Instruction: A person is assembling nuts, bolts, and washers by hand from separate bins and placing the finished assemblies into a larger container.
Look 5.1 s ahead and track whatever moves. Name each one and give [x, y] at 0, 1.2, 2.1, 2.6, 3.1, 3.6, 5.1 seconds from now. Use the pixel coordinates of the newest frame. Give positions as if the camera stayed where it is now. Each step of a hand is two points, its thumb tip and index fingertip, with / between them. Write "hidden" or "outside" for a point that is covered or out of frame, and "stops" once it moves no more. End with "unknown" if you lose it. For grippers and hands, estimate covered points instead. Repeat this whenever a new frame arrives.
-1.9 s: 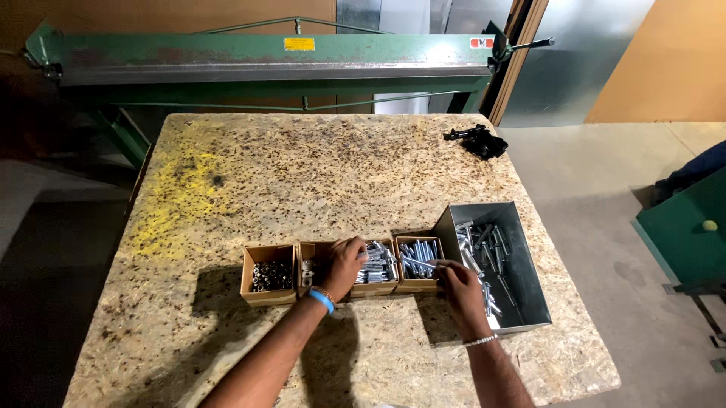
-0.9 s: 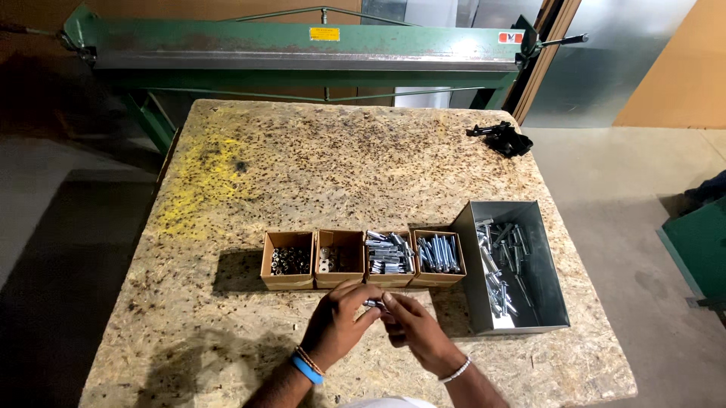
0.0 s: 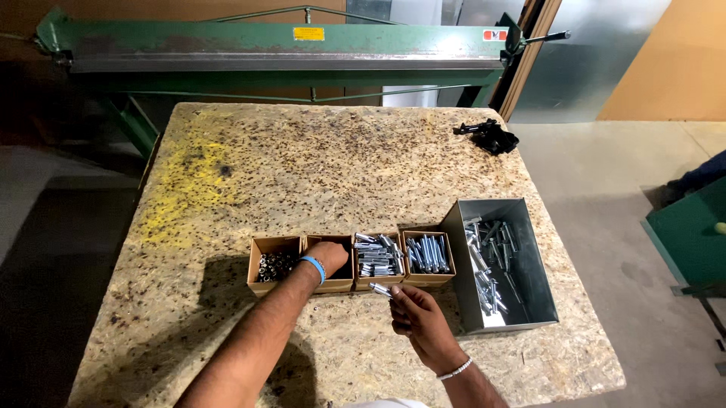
silver threaded bolt: [386, 292] [369, 292] [377, 290] [380, 288] [370, 293] [366, 304] [371, 314]
silver metal sleeve: [381, 290] [365, 289] [375, 288] [379, 286] [369, 291] [363, 303] [366, 313]
flat metal washer: hidden [359, 283] [372, 284] [376, 282] [365, 288] [356, 301] [353, 312]
small hex nut: hidden hidden hidden hidden [337, 283] [349, 302] [347, 314]
left hand: [328, 260]/[333, 265] [357, 299]/[357, 279] [274, 267]/[278, 270] [271, 265]/[278, 268] [337, 285]/[334, 278] [350, 304]/[352, 293] [352, 323]/[353, 307]
right hand: [392, 290]/[397, 305] [371, 294]/[372, 300] [380, 293]/[389, 305] [384, 291]/[394, 302] [375, 297]/[378, 304] [370, 309]/[363, 307] [366, 321]/[362, 317]

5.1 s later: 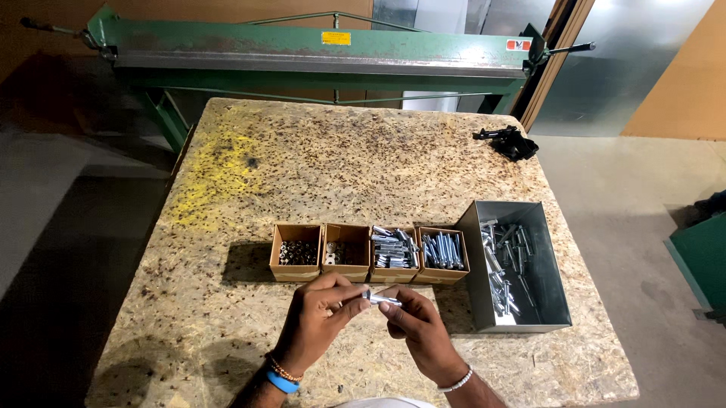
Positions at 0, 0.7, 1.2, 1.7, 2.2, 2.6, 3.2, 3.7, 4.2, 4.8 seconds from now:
silver threaded bolt: [386, 300] [386, 298] [385, 296] [385, 295] [386, 312] [407, 319] hidden hidden hidden hidden
silver metal sleeve: [381, 299] [380, 298] [379, 296] [380, 293] [382, 312] [405, 319] hidden hidden hidden hidden
flat metal washer: [369, 297] [368, 296] [366, 294] [368, 292] [376, 309] [397, 316] hidden hidden hidden hidden
small hex nut: [364, 296] [364, 296] [363, 294] [364, 292] [374, 307] [394, 315] hidden hidden hidden hidden
silver threaded bolt: hidden hidden hidden hidden hidden hidden hidden hidden [447, 263] [463, 258]
left hand: [368, 304]/[370, 290] [362, 299]/[363, 285] [352, 303]/[366, 286] [352, 302]/[363, 294] [373, 307]/[365, 313] [390, 321]/[391, 313] [351, 313]/[355, 282] [341, 307]/[345, 290] [385, 280]/[379, 269] [421, 264]/[418, 247]
right hand: [381, 306]/[377, 303] [381, 304]/[376, 301] [379, 301]/[375, 300] [378, 301]/[375, 297] [391, 308]/[384, 317] [417, 321]/[410, 328] [515, 292]/[514, 286] [435, 265]/[447, 264] [443, 265]/[450, 266] [469, 267]/[473, 262]

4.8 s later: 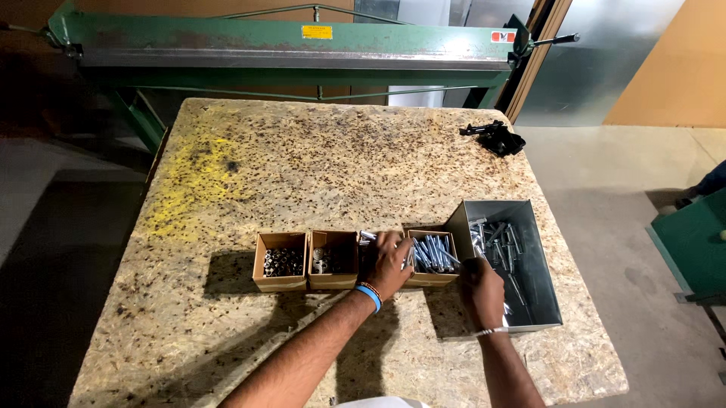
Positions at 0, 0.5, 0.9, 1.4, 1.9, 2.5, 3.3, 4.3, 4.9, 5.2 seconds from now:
silver threaded bolt: [453, 260] [426, 267] [386, 287] [370, 306] [386, 283] [392, 284] [372, 283] [390, 283] [388, 285] [372, 288]
silver metal sleeve: [405, 260] [380, 274] [351, 294] [366, 305] [381, 280] [389, 282] [368, 280] [388, 280] [385, 283] [369, 286]
flat metal washer: hidden hidden hidden hidden hidden hidden [359, 272] [384, 278] [382, 280] [363, 281]
left hand: [410, 268]/[407, 251] [383, 281]/[384, 261] [358, 299]/[363, 287] [367, 297]/[367, 278] [329, 265]/[336, 266] [334, 265]/[341, 265] [361, 291]/[360, 269] [279, 270]/[282, 272] [276, 263]/[280, 264] [309, 273]/[313, 265]
right hand: [459, 269]/[462, 264] [441, 275]/[438, 269] [405, 281]/[399, 280] [380, 307]/[377, 312] [394, 285]/[400, 294] [401, 286]/[395, 287] [376, 289]/[373, 288] [392, 286]/[396, 290] [390, 286]/[393, 292] [378, 292]/[383, 298]

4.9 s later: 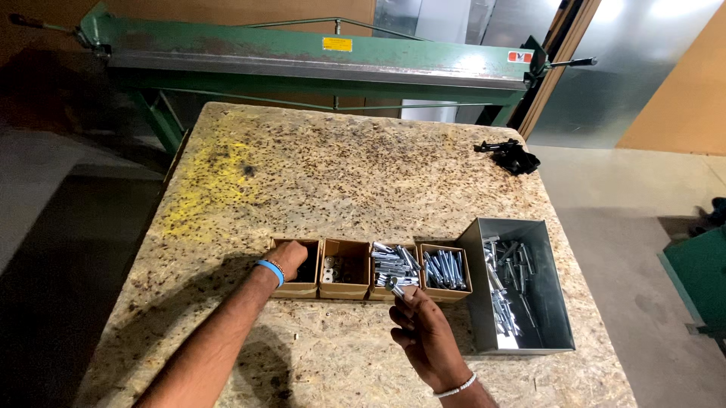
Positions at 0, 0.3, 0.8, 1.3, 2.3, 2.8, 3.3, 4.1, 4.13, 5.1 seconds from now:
silver threaded bolt: [403, 296] [387, 298] [379, 306] [384, 312] [379, 312] [380, 312] [377, 307] [381, 311] [381, 312] [407, 343]
silver metal sleeve: [400, 294] [383, 295] [375, 305] [376, 310] [374, 311] [376, 310] [374, 306] [373, 310] [373, 311] [402, 341]
flat metal washer: [397, 290] [378, 291] [366, 301] [366, 308] [365, 310] [365, 308] [365, 303] [363, 308] [363, 309] [393, 337]
small hex nut: hidden [329, 272] [361, 301] [362, 307] [362, 310] [362, 307] [361, 302] [359, 307] [360, 310] [391, 337]
left hand: [287, 268]/[292, 268] [321, 279]/[326, 272] [364, 307]/[363, 295] [366, 317]/[362, 305] [365, 315]/[366, 303] [363, 312]/[365, 297] [353, 309]/[363, 300] [357, 303]/[357, 309] [359, 304]/[358, 311] [400, 339]/[381, 345]
right hand: [405, 297]/[408, 303] [392, 303]/[398, 309] [383, 308]/[382, 314] [384, 315]/[389, 319] [382, 314]/[386, 321] [383, 313]/[385, 319] [382, 308]/[385, 317] [382, 313]/[386, 320] [382, 313]/[386, 320] [413, 337]/[417, 353]

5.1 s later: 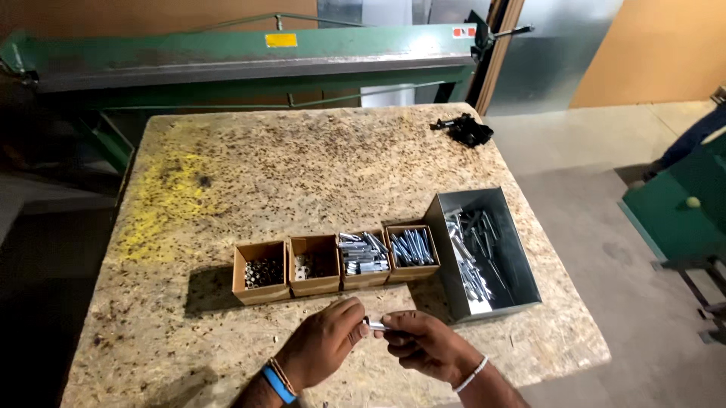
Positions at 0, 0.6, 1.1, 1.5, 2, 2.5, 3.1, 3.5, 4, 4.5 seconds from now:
silver threaded bolt: hidden hidden hidden [430, 254] [425, 260] [401, 264] [356, 301] [361, 293] [369, 281] [368, 276]
silver metal sleeve: hidden hidden hidden hidden [350, 241] [357, 259] [349, 300] [356, 291] [366, 280] [364, 275]
left hand: [370, 323]/[354, 332] [348, 317]/[339, 329] [332, 304]/[325, 318] [340, 284]/[334, 285] [356, 264]/[356, 262] [350, 265]/[352, 256] [360, 307]/[356, 288] [307, 270]/[310, 272] stops
right hand: [385, 319]/[391, 334] [477, 269]/[484, 265] [411, 263]/[424, 257] [434, 257]/[440, 254] [435, 269]/[427, 264] [409, 269]/[404, 266] [369, 297]/[359, 307] [368, 295]/[369, 297] [377, 283]/[378, 287] [373, 279]/[375, 282]

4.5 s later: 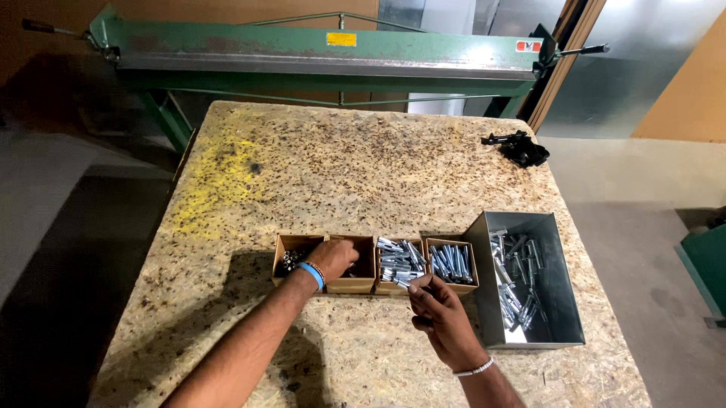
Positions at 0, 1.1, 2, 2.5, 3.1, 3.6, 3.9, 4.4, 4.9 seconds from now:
silver threaded bolt: [407, 286] [395, 292] [399, 295] [390, 292] [386, 300] stops
silver metal sleeve: [404, 283] [391, 288] [396, 293] [388, 290] [383, 299] stops
flat metal washer: hidden [388, 284] [391, 289] [382, 285] [376, 294] stops
small hex nut: hidden hidden hidden [333, 264] [372, 293] stops
left hand: [342, 263]/[343, 268] [333, 261]/[331, 256] [293, 256]/[297, 263] [337, 269]/[335, 261] [374, 299]/[368, 287] [376, 306]/[370, 295] [374, 310]/[375, 292] [364, 302]/[371, 294] [358, 300]/[368, 297]
right hand: [412, 290]/[414, 293] [399, 294]/[405, 300] [404, 294]/[405, 299] [398, 295]/[401, 302] [394, 303]/[399, 309] stops

